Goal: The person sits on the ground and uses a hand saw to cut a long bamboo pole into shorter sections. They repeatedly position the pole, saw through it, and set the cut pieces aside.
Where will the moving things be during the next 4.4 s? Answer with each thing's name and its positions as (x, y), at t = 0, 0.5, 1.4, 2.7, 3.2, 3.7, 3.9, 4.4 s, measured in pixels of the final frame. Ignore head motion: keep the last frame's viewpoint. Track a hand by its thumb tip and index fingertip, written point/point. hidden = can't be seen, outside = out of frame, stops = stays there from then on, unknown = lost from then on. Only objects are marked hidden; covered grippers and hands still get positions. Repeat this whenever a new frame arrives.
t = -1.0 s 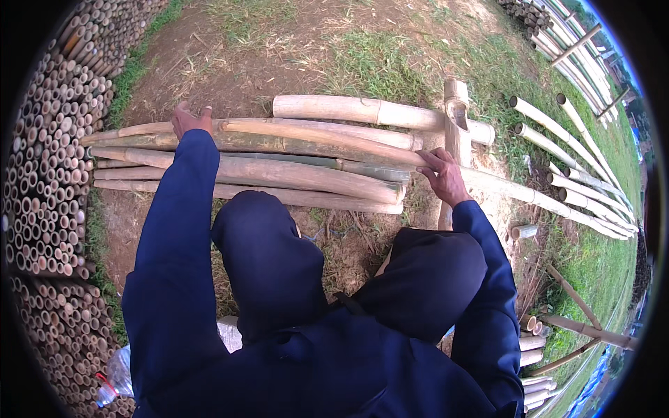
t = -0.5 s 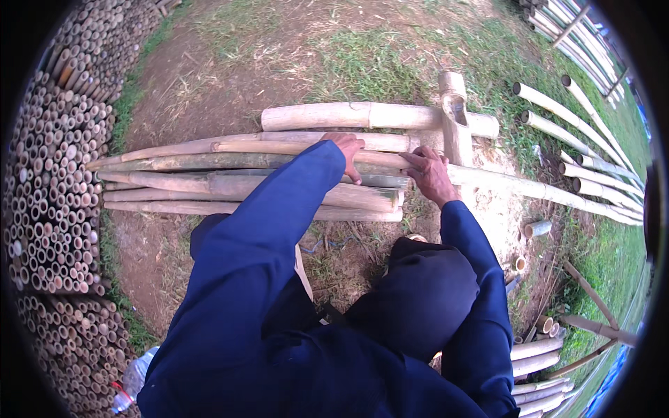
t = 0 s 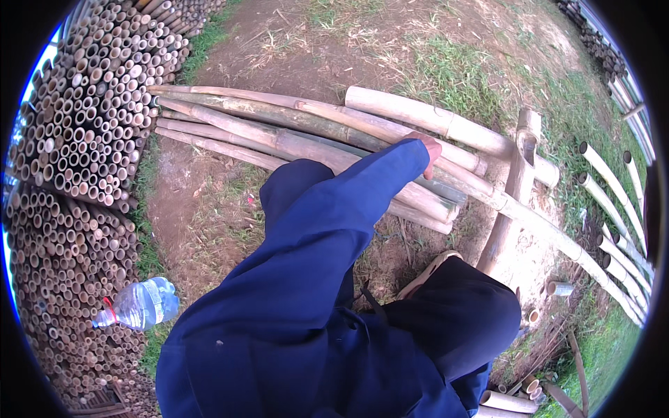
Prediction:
hand saw with orange handle: hidden (472, 347) (535, 300) (484, 246) (476, 255) (470, 280) (487, 230) (494, 214)
thin tan bamboo stick: (322, 110) (339, 120) (341, 119) (355, 125) (347, 126) (348, 130) (352, 130) (365, 123)
left hand: (424, 178)/(424, 159) (400, 164)/(406, 139) (403, 165)/(408, 140) (408, 172)/(410, 150) (404, 171)/(406, 150) (403, 172)/(407, 150) (405, 174)/(408, 154) (434, 182)/(442, 150)
right hand: (509, 304)/(515, 295) (426, 356)/(438, 357) (497, 346)/(501, 338) (456, 288)/(458, 288) (448, 302)/(451, 298) (441, 328)/(452, 316) (462, 276)/(463, 275) (468, 256)/(467, 260)

